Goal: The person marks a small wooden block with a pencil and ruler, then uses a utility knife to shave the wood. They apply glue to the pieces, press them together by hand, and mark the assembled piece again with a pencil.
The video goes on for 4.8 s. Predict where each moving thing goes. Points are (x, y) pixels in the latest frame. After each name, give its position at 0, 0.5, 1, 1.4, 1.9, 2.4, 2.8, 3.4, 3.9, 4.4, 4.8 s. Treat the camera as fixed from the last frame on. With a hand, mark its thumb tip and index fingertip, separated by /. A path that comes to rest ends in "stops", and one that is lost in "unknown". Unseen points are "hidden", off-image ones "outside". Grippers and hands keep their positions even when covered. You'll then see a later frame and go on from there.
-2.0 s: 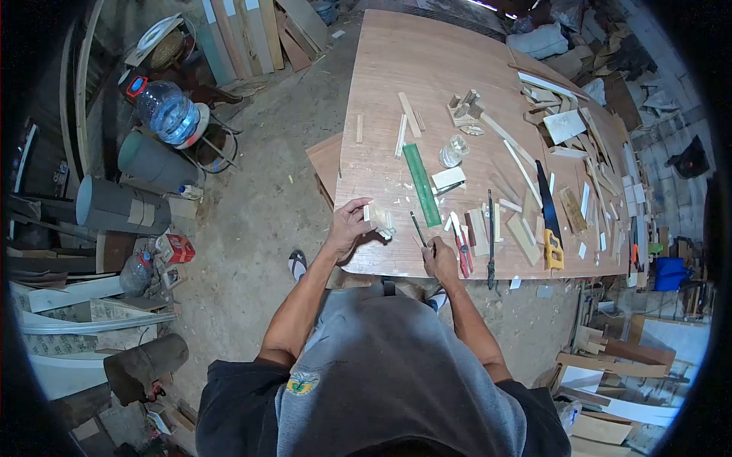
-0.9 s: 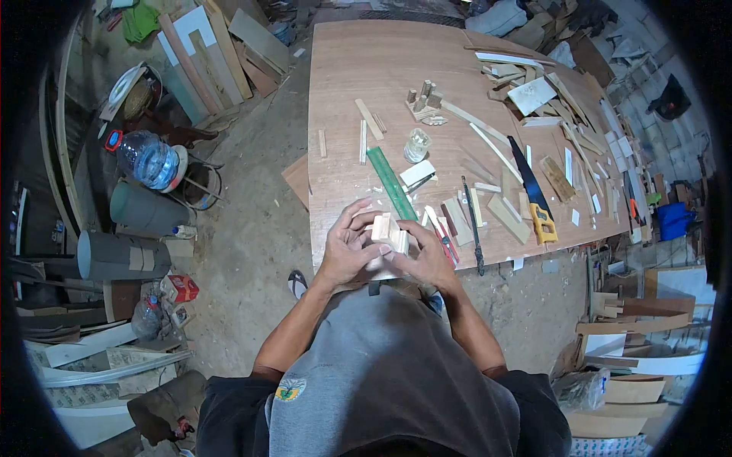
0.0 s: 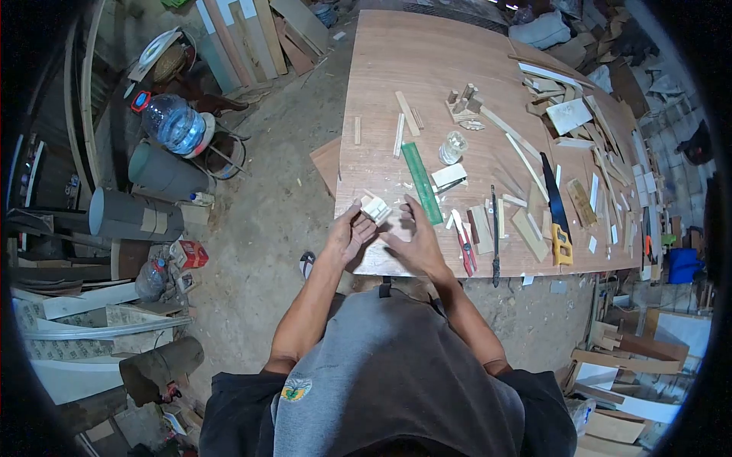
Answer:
small wooden box-like assembly: (375, 209) (369, 196) (373, 186) (372, 185) (372, 185) (380, 181) (383, 181) (379, 178) (371, 209) stops
left hand: (359, 201)/(368, 203) (358, 185)/(361, 193) (368, 177)/(362, 181) (354, 179)/(352, 183) (361, 179)/(362, 183) (367, 182)/(363, 180) (390, 208)/(364, 193) (387, 189)/(369, 183) (369, 220)/(360, 203) (394, 244)/(393, 240) (404, 243)/(400, 240)
right hand: (384, 237)/(408, 197) (408, 254)/(425, 226) (421, 266)/(436, 243) (421, 269)/(432, 249) (429, 268)/(435, 257) (425, 255)/(428, 245) (412, 238)/(417, 224) (425, 249)/(434, 235) (440, 250)/(443, 245) (461, 267)/(461, 264) (466, 258)/(478, 246)

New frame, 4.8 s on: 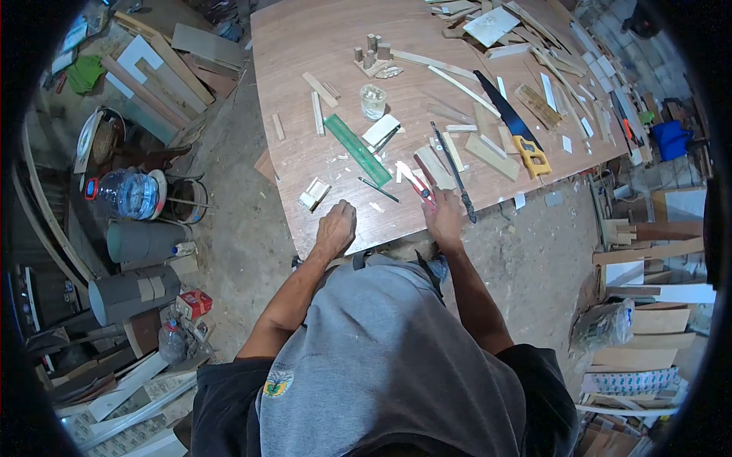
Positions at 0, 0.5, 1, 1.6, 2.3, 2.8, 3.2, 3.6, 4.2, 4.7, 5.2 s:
red utility knife: (424, 192) (423, 185) (414, 199) (470, 207) (391, 227) (387, 233) stops
left hand: (356, 214)/(351, 213) (351, 217)/(350, 214) (355, 214)/(353, 213) (367, 216)/(367, 216) (368, 217)/(366, 214) (367, 221)/(365, 215) (369, 220)/(368, 218) (366, 223)/(365, 217) (369, 226)/(369, 221) (365, 226)/(364, 219) (365, 235)/(367, 219)
right hand: (427, 205)/(435, 189) (431, 196)/(433, 184) (409, 208)/(414, 199) (482, 201)/(464, 206) (394, 236)/(399, 239) (389, 240)/(393, 244) stops

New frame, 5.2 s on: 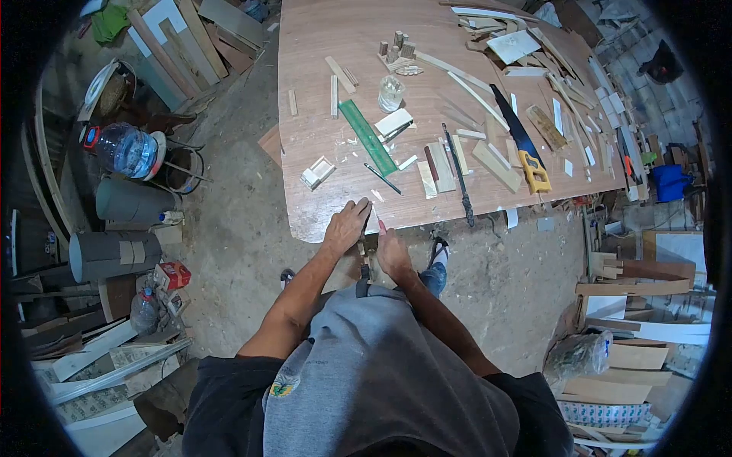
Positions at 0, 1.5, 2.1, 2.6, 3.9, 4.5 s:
red utility knife: (381, 226) (380, 222) (401, 240) (378, 245) (377, 240) (393, 228)
left hand: (363, 220)/(368, 205) (362, 219)/(364, 207) (358, 202)/(353, 199) (378, 234)/(374, 248) (372, 222)/(372, 234) (365, 219)/(363, 214)
right hand: (383, 231)/(387, 235) (381, 225)/(386, 233) (406, 225)/(395, 238) (379, 256)/(390, 253) (379, 252)/(390, 247) (390, 233)/(393, 231)

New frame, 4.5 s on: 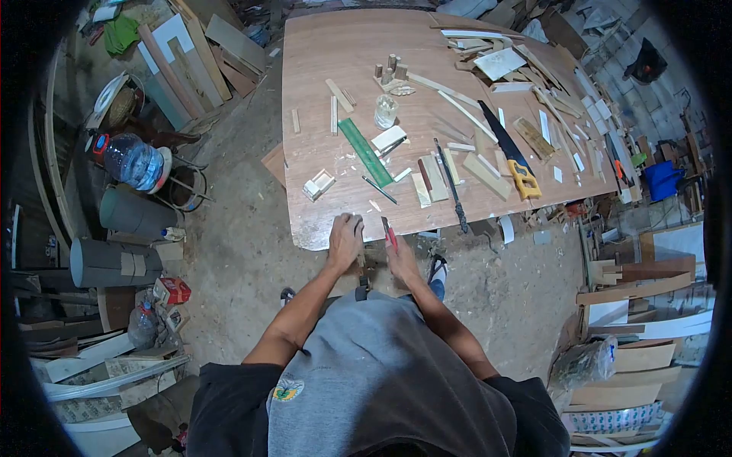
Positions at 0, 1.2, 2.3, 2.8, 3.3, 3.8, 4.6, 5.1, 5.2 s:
red utility knife: (390, 235) (377, 224) (379, 236) (381, 238) (380, 239) (390, 233) (400, 186) (411, 200) (411, 200)
left hand: (364, 225)/(362, 221) (365, 223)/(366, 210) (364, 241)/(369, 227) (366, 240)/(369, 227) (363, 242)/(369, 228) (368, 235)/(368, 227) (316, 198)/(301, 184) (331, 192)/(323, 178) (335, 197)/(329, 180)
right hand: (388, 240)/(390, 239) (378, 232)/(385, 232) (377, 249)/(384, 247) (380, 247)/(386, 246) (378, 248)/(386, 246) (386, 243)/(393, 242) (410, 200)/(413, 191) (388, 233)/(387, 224) (386, 232)/(384, 223)

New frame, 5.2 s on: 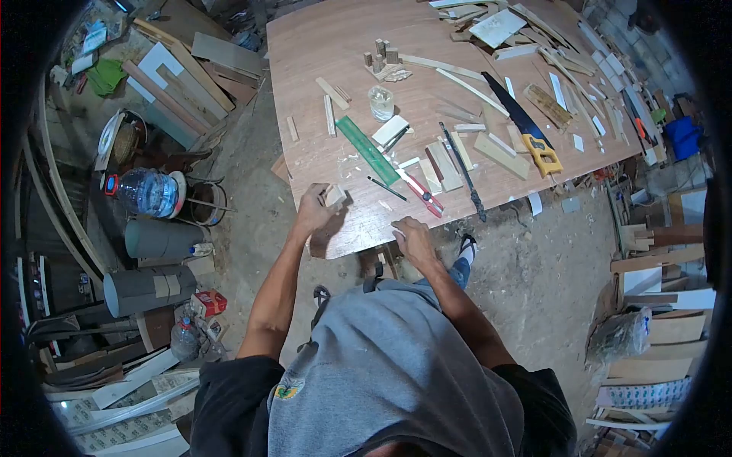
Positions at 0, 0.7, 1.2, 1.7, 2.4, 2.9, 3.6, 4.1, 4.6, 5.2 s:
small wooden box-like assembly: (334, 198) (342, 216) (332, 209) (332, 209) (332, 209) (332, 209) (332, 209) (332, 209) hidden hidden
thin glue applicator stick: hidden hidden hidden hidden hidden hidden (391, 80) (399, 81) (377, 119) (369, 120)
tiny pale wood strip: (384, 206) (384, 206) (382, 206) (363, 214) (378, 211) hidden hidden hidden hidden (353, 140)
left hand: (340, 205)/(333, 188) (339, 224)/(336, 207) (368, 214)/(369, 206) (363, 214)/(365, 206) (373, 194)/(372, 190) (322, 182)/(321, 177) (324, 159)/(326, 153) (313, 169)/(313, 167) (344, 139)/(344, 136) (348, 137)/(348, 133)
right hand: (397, 234)/(395, 224) (391, 217)/(391, 215) (391, 212)/(388, 212) (370, 209)/(365, 210) (378, 189)/(374, 194) (378, 92)/(382, 87) (391, 82)/(396, 82) (423, 81)/(419, 81) (411, 128)/(403, 117) (408, 127)/(399, 114)

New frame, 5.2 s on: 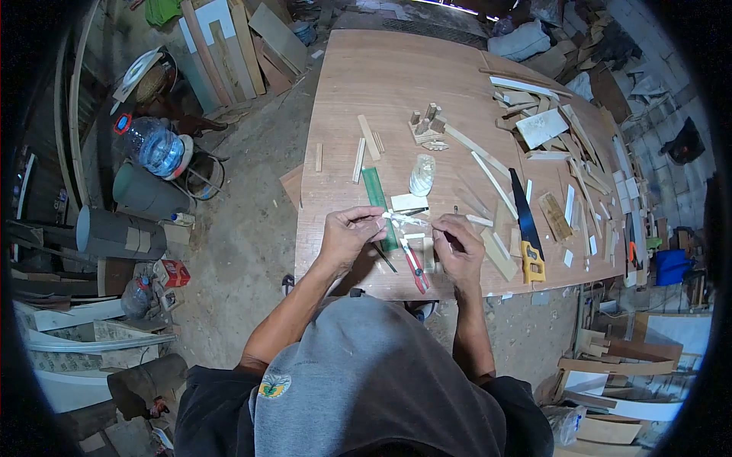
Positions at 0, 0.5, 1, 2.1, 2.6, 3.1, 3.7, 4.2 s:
thin glue applicator stick: (409, 219) (410, 223) (444, 170) (420, 166) stops
tiny pale wood strip: (382, 217) (382, 218) (380, 225) (368, 228) (371, 230) (373, 238) (368, 239) (350, 239)
left hand: (381, 220)/(381, 213) (382, 224)/(383, 215) (380, 231)/(381, 222) (365, 233)/(367, 218) (366, 237)/(368, 224) (368, 246)/(370, 230) (366, 247)/(367, 233) (338, 247)/(341, 235)
right hand: (437, 233)/(435, 221) (443, 242)/(438, 232) (458, 181)/(461, 174) (387, 240)/(371, 221) (402, 240)/(381, 226) (397, 253)/(372, 239) (424, 212)/(429, 191) (363, 243)/(360, 227)

